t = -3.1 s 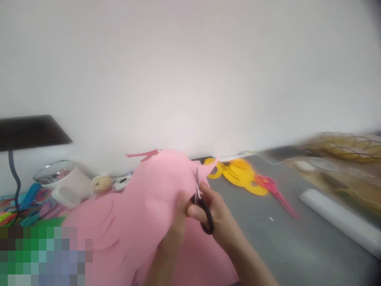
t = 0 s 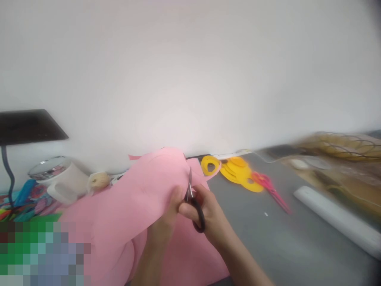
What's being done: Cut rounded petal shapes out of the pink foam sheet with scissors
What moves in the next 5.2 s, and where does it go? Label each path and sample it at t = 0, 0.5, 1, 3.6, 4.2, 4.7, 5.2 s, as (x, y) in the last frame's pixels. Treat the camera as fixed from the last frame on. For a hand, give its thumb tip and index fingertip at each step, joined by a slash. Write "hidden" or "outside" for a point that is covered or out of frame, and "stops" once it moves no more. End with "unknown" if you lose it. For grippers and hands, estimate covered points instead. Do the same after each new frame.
pink foam sheet with traced petal: (150, 191) (148, 191) (148, 189) hidden hidden (143, 179) (145, 179)
left hand: (183, 183)/(179, 180) (179, 184)/(181, 190) (177, 183)/(179, 207) unknown
right hand: (172, 210)/(190, 202) (170, 210)/(185, 204) (170, 210)/(184, 208) (170, 210)/(180, 190) (170, 212)/(182, 205) (164, 214)/(177, 204) (169, 214)/(182, 202)

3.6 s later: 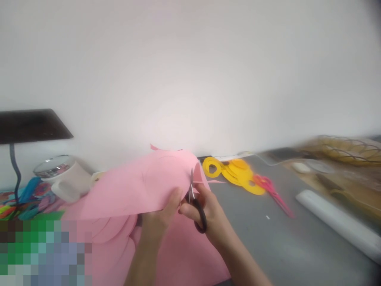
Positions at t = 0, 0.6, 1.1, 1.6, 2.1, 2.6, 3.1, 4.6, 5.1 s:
pink foam sheet with traced petal: hidden hidden (146, 179) (148, 178) (147, 178) (148, 178) (147, 177) (151, 173) (152, 171)
right hand: (173, 209)/(182, 190) (173, 212)/(185, 205) (167, 213)/(179, 203) (172, 214)/(185, 202) (171, 213)/(185, 203) (171, 212)/(186, 205) (172, 212)/(185, 206) (171, 213)/(186, 206) (173, 215)/(183, 206)

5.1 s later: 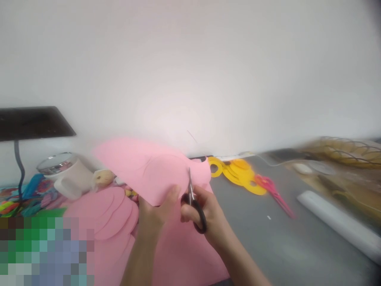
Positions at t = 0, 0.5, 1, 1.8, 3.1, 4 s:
left hand: (174, 186)/(161, 176) (178, 184)/(170, 189) (182, 187)/(175, 190) (178, 186)/(172, 184) (180, 187)/(177, 190) (179, 186)/(174, 187)
right hand: (174, 213)/(184, 205) (171, 212)/(180, 205) (174, 215)/(191, 213) (173, 215)/(188, 213) (175, 218)/(179, 207) (176, 215)/(182, 210)

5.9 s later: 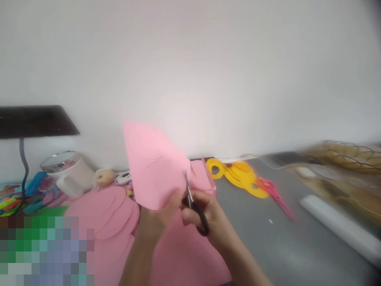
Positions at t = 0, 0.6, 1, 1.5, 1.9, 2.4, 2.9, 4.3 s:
pink foam sheet with traced petal: (158, 165) (158, 164) (162, 165) (163, 163) (163, 164) (162, 163) (166, 163) hidden
left hand: (178, 187)/(174, 191) (179, 185)/(174, 186) (179, 187)/(170, 182) (178, 187)/(174, 187) stops

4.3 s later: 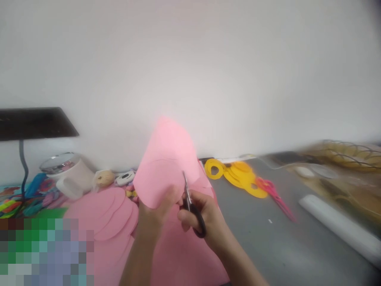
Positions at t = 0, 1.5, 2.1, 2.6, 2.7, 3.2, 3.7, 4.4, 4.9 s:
black-handled scissors: (190, 207) (192, 205) (192, 205) (189, 205) (188, 205) (181, 210) (182, 208) (186, 209) (187, 208)
pink foam sheet with traced petal: hidden (176, 164) (179, 164) (178, 166) (179, 163) (166, 160) (158, 160) (166, 154) (168, 154)
right hand: (174, 215)/(180, 210) (178, 217)/(185, 214) (180, 215)/(179, 207) (174, 216)/(175, 208) (171, 218)/(175, 206) (166, 224)/(170, 206) (169, 222)/(173, 209) (171, 223)/(175, 210) (172, 220)/(178, 211)

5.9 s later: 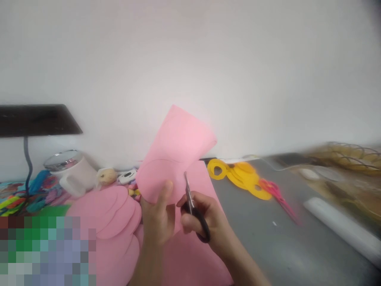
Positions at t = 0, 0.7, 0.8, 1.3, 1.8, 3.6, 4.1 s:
pink foam sheet with traced petal: (174, 153) (175, 155) (175, 156) (174, 156) (178, 155) hidden (190, 162)
right hand: (174, 222)/(181, 212) (176, 220)/(179, 210) (176, 220)/(178, 208) (175, 225)/(179, 211) (175, 227)/(180, 210) (180, 221)/(191, 212) (180, 220)/(191, 213)

